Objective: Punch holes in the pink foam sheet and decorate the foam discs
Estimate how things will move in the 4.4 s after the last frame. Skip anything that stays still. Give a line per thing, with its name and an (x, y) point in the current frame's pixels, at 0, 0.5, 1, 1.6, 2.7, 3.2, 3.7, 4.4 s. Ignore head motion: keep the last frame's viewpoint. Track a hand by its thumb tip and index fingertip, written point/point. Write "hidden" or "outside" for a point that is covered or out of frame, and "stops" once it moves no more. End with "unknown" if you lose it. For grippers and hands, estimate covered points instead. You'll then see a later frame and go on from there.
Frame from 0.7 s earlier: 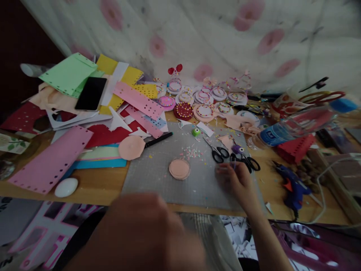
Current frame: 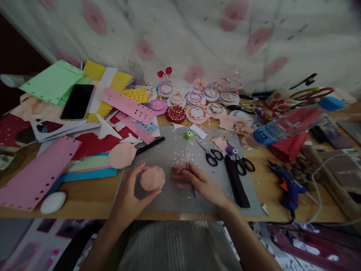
peach layered foam disc: (152, 179) (172, 178) (175, 173) (172, 168) stops
purple tweezers: (191, 178) (220, 167) (240, 178) (216, 182) hidden hidden hidden (208, 167)
left hand: (157, 187)/(147, 165) (176, 186)/(171, 165) (179, 183)/(171, 160) (168, 186)/(165, 186) (169, 194)/(174, 183) (168, 198)/(174, 197) (160, 188)/(167, 187) (158, 188)/(166, 186)
right hand: (185, 170)/(180, 172) (221, 158)/(214, 162) (241, 175)/(234, 182) (211, 182)/(205, 187) unknown

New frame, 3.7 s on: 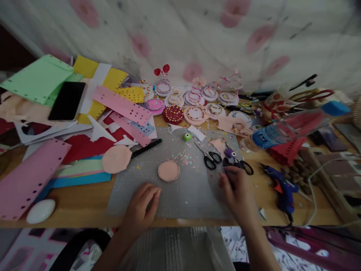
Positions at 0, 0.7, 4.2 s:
left hand: (157, 194)/(163, 193) (154, 194)/(162, 192) (139, 215)/(148, 206)

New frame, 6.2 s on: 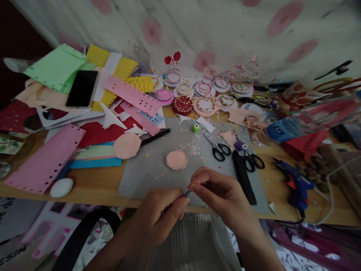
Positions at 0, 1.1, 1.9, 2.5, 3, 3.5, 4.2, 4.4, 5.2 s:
purple tweezers: (183, 197) (183, 195) (174, 186) (171, 186) (177, 191) stops
blue hot glue gun: (298, 183) (298, 183) hidden hidden (234, 182) (243, 182) (241, 181) stops
tiny pink foam cutout: (190, 189) (190, 187) (181, 177) (178, 176) (184, 180) (186, 180) (186, 179) stops
left hand: (184, 200)/(176, 221) (185, 197)/(180, 218) (175, 188)/(170, 213) (173, 187)/(169, 213) (177, 194)/(173, 220) (178, 194)/(174, 220) (179, 194)/(174, 219) (180, 193)/(175, 218) (179, 190)/(175, 216)

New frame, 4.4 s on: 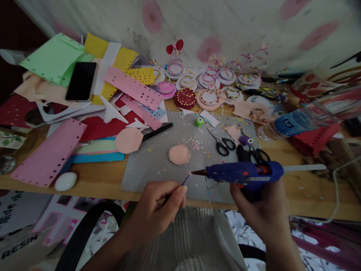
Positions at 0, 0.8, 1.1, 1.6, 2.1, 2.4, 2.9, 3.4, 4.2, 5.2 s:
purple tweezers: (182, 185) (182, 184) (182, 182) (167, 195) (176, 203) (180, 206) (194, 194) (194, 187) (192, 184) (206, 198)
blue hot glue gun: (246, 175) (247, 173) (241, 165) (226, 168) (228, 172) stops
tiny pink foam cutout: (190, 172) (189, 171) (189, 171) (175, 170) (183, 173) (181, 174) (179, 169) (180, 165) (181, 164) hidden
left hand: (184, 187)/(179, 212) (182, 185)/(179, 210) (183, 183)/(179, 208) (174, 183)/(173, 205) (184, 185)/(181, 204) (183, 185)/(181, 202) (175, 175)/(176, 187) (166, 181)/(179, 165) (167, 182)/(180, 167) (170, 183)/(181, 167)
right hand: (232, 181)/(246, 175) (230, 179)/(247, 170) (225, 172)/(238, 166) (217, 177)/(232, 174) (181, 208)/(180, 206) (183, 208)/(178, 207) (191, 187)/(193, 189) (190, 182)/(194, 184) (190, 181)/(192, 183) (206, 195)/(210, 193)

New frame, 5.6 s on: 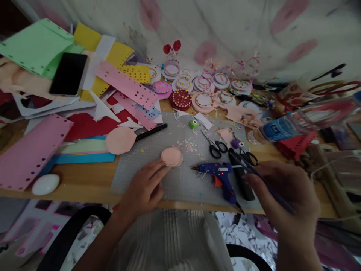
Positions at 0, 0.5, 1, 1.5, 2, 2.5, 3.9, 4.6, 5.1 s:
purple tweezers: (264, 183) (217, 150) (219, 150) (220, 148) (220, 143) (221, 143) (226, 154) (232, 200) (225, 216)
tiny cream foam cutout: hidden hidden hidden hidden hidden hidden (162, 166) (177, 185) (178, 196)
left hand: (159, 183)/(171, 169) (146, 170)/(147, 174) (143, 167)/(147, 175) (145, 168)/(149, 176) (146, 169)/(149, 177) (146, 169)/(149, 177) (155, 170)/(160, 167) (173, 185)/(177, 193) (174, 194)/(177, 206)
right hand: (246, 177)/(256, 167) (209, 149)/(212, 149) (211, 149)/(218, 148) (213, 146)/(218, 146) (211, 142)/(210, 141) (221, 127)/(213, 137) (217, 150)/(223, 150) (222, 195)/(231, 195) (219, 214)/(225, 218)

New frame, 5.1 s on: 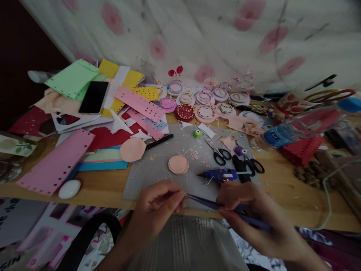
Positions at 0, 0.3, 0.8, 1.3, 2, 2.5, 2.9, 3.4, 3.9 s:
purple tweezers: (227, 210) (226, 208) (182, 194) (160, 181) (163, 192) (175, 199) stops
tiny cream foam cutout: (186, 194) (185, 193) (174, 177) (158, 170) (166, 179) (179, 186) (183, 188) stops
left hand: (182, 192)/(185, 203) (181, 190)/(184, 198) (181, 195)/(181, 211) unknown
right hand: (223, 210)/(226, 210) (223, 209)/(227, 212) (187, 218)/(181, 218) (164, 206)/(158, 203) (215, 184)/(227, 187) (220, 188)/(231, 181) (220, 191)/(231, 188) stops

